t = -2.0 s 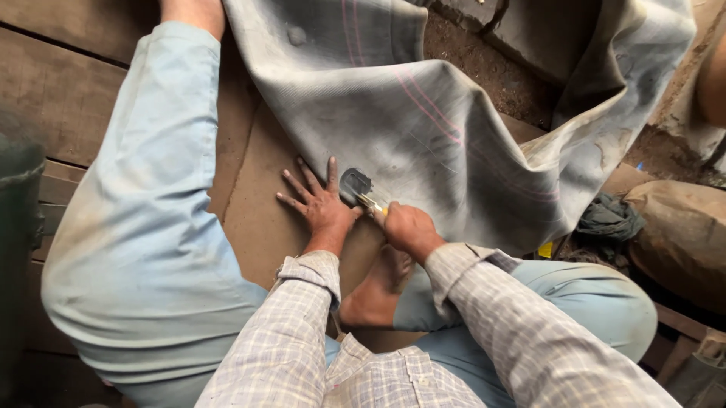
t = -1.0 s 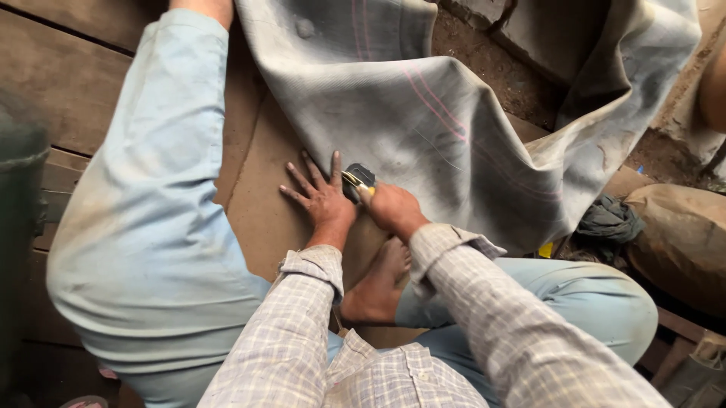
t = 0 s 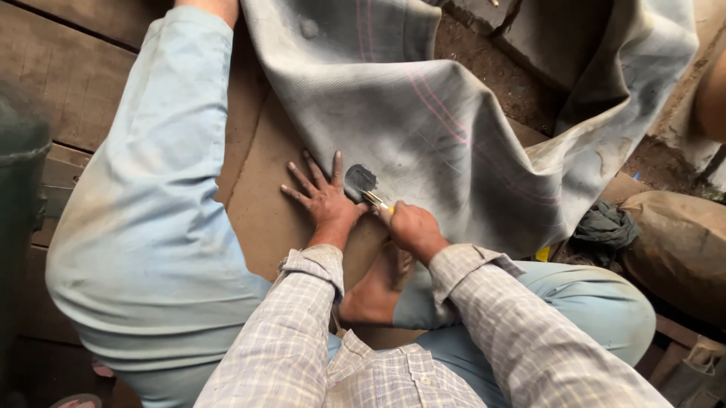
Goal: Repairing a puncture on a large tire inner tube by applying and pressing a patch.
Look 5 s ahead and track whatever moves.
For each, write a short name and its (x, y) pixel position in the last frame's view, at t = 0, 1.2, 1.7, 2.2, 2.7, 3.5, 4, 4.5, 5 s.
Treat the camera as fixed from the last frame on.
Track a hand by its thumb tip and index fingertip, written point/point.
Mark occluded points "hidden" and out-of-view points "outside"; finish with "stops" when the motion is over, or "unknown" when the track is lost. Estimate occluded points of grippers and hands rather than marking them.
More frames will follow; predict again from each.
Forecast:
yellow-handled metal hand tool: (382, 206) (376, 192) (389, 203) (382, 190) (379, 175) (379, 195) (376, 196) (371, 178) (372, 200)
right hand: (377, 209)/(390, 210) (373, 200)/(386, 199) (382, 203)/(398, 212) (378, 192)/(394, 203) (377, 180)/(392, 204) (379, 201)/(383, 210) (372, 193)/(383, 220) (369, 186)/(377, 210) (369, 190)/(376, 218)

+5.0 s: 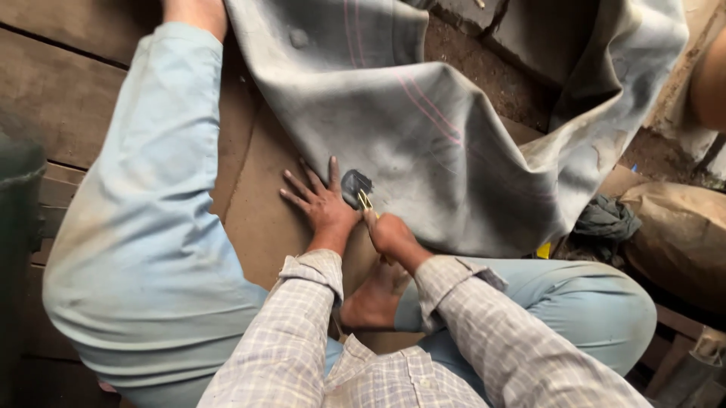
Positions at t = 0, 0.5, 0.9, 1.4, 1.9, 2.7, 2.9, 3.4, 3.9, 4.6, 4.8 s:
yellow-handled metal hand tool: (369, 210) (361, 190) (358, 187) (361, 210) (355, 190) (368, 209) (365, 213) (362, 204) (362, 208) (358, 190) (358, 200)
left hand: (366, 202)/(330, 152) (359, 201)/(330, 155) (359, 203)/(329, 155) (352, 200)/(332, 157) (351, 200)/(330, 157) (364, 216)/(331, 163) (357, 214)/(331, 162) (358, 211)/(331, 164) (354, 201)/(333, 163) (348, 194)/(333, 158) (349, 191)/(332, 157)
right hand: (365, 201)/(374, 227) (360, 192)/(365, 221) (359, 192)/(366, 223) (359, 201)/(364, 231) (354, 193)/(363, 227) (360, 215)/(370, 209) (362, 225)/(371, 204) (362, 214)/(363, 198) (361, 210)/(359, 196) (357, 199)/(354, 189) (356, 201)/(353, 189)

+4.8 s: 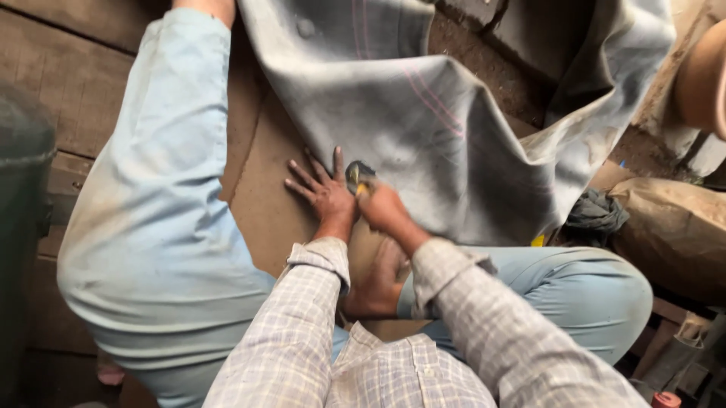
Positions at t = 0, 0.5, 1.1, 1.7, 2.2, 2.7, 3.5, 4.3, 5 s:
yellow-handled metal hand tool: (361, 187) (365, 183) (371, 175) (373, 176) (374, 192) (375, 177) (376, 191) (380, 172) (378, 172)
left hand: (352, 178)/(336, 143) (363, 194)/(338, 145) (359, 188)/(340, 148) stops
right hand: (359, 188)/(356, 176) (363, 182)/(363, 172) (366, 186)/(370, 174) (370, 182)/(372, 167) (373, 192)/(372, 180) (374, 185)/(373, 175) (373, 190)/(373, 180) (378, 180)/(380, 168) (376, 179)/(376, 166)

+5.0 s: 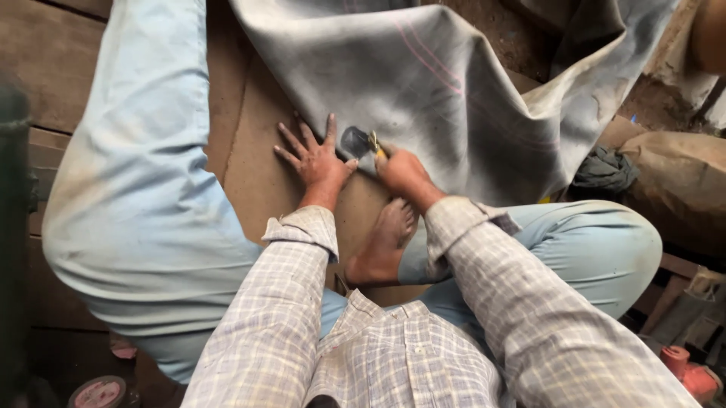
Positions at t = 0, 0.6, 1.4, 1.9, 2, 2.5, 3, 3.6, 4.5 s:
yellow-handled metal hand tool: (380, 153) (377, 154) (366, 145) (362, 140) (370, 147) (374, 155) (363, 149) (362, 148) (362, 158)
right hand: (377, 161)/(378, 147) (381, 164)/(377, 146) (374, 157)/(365, 138) (372, 152)/(363, 134) (377, 158)/(368, 140) (379, 162)/(380, 155) (368, 156)/(367, 150) stops

